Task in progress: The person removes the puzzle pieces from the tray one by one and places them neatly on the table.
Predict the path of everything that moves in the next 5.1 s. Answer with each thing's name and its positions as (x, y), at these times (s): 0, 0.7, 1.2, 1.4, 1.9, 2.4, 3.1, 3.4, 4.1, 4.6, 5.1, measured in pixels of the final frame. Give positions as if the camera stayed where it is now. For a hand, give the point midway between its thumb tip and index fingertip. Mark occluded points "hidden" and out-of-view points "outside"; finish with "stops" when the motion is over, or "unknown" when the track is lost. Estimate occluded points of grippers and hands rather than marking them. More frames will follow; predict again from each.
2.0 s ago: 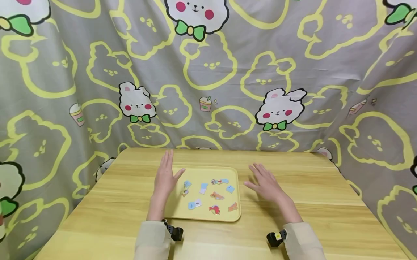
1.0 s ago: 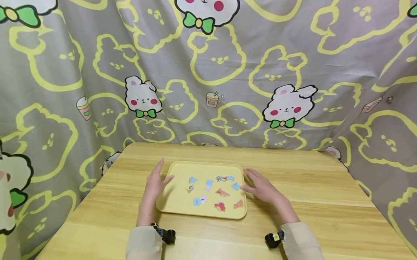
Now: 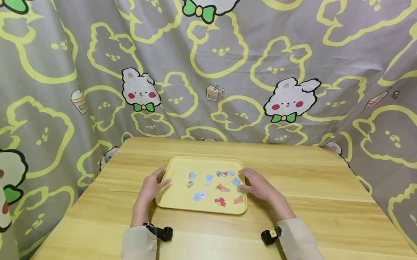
light blue puzzle piece: (236, 181) (236, 181) (236, 181) (236, 181) (235, 181) (235, 181) (233, 178) (234, 177) (238, 174) (243, 174) (249, 173)
right hand: (239, 179) (237, 182) (237, 182) (236, 182) (236, 182) (235, 182) (234, 179) (234, 177) (238, 176) (243, 176) (250, 175)

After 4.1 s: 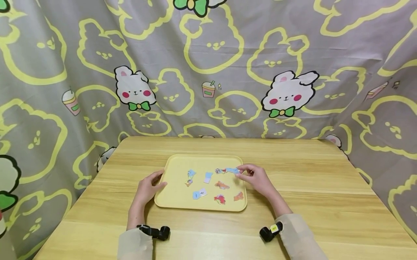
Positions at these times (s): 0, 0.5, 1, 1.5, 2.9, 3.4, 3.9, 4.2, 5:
light blue puzzle piece: (237, 171) (241, 171) (248, 170) (253, 170) (260, 173) stops
right hand: (237, 173) (242, 173) (248, 172) (255, 172) (262, 176) stops

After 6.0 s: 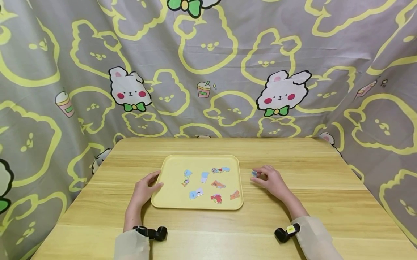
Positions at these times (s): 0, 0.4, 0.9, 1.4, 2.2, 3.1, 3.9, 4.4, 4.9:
right hand: (253, 176) (248, 177) (241, 177) (233, 180) (221, 184) (217, 188) (216, 186) stops

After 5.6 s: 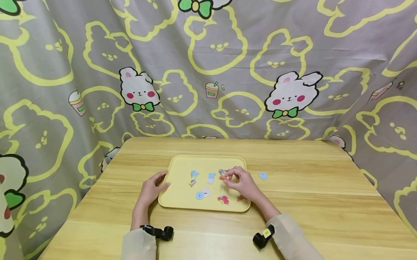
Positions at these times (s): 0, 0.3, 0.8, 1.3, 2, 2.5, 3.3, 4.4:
tapered orange puzzle piece: (225, 178) (226, 177) (234, 175) (244, 174) (261, 173) (270, 173) (276, 173) (277, 175)
right hand: (224, 181) (226, 180) (235, 178) (244, 177) (261, 175) (271, 175) (277, 175) (279, 178)

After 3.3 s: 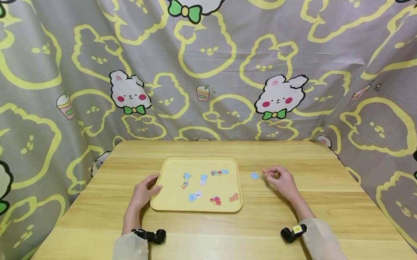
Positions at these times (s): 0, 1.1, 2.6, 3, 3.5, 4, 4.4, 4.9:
right hand: (268, 175) (269, 178) (259, 179) (250, 185) (241, 191) (236, 195) (233, 196) (233, 199)

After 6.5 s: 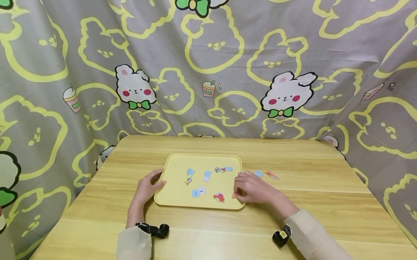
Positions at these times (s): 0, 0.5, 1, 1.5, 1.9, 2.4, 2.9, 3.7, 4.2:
short orange puzzle piece: (235, 196) (234, 193) (235, 188) (237, 185) (243, 183) (252, 181) (264, 179) (279, 176) (289, 175)
right hand: (236, 197) (236, 195) (236, 191) (238, 189) (243, 187) (252, 185) (263, 182) (280, 179) (288, 179)

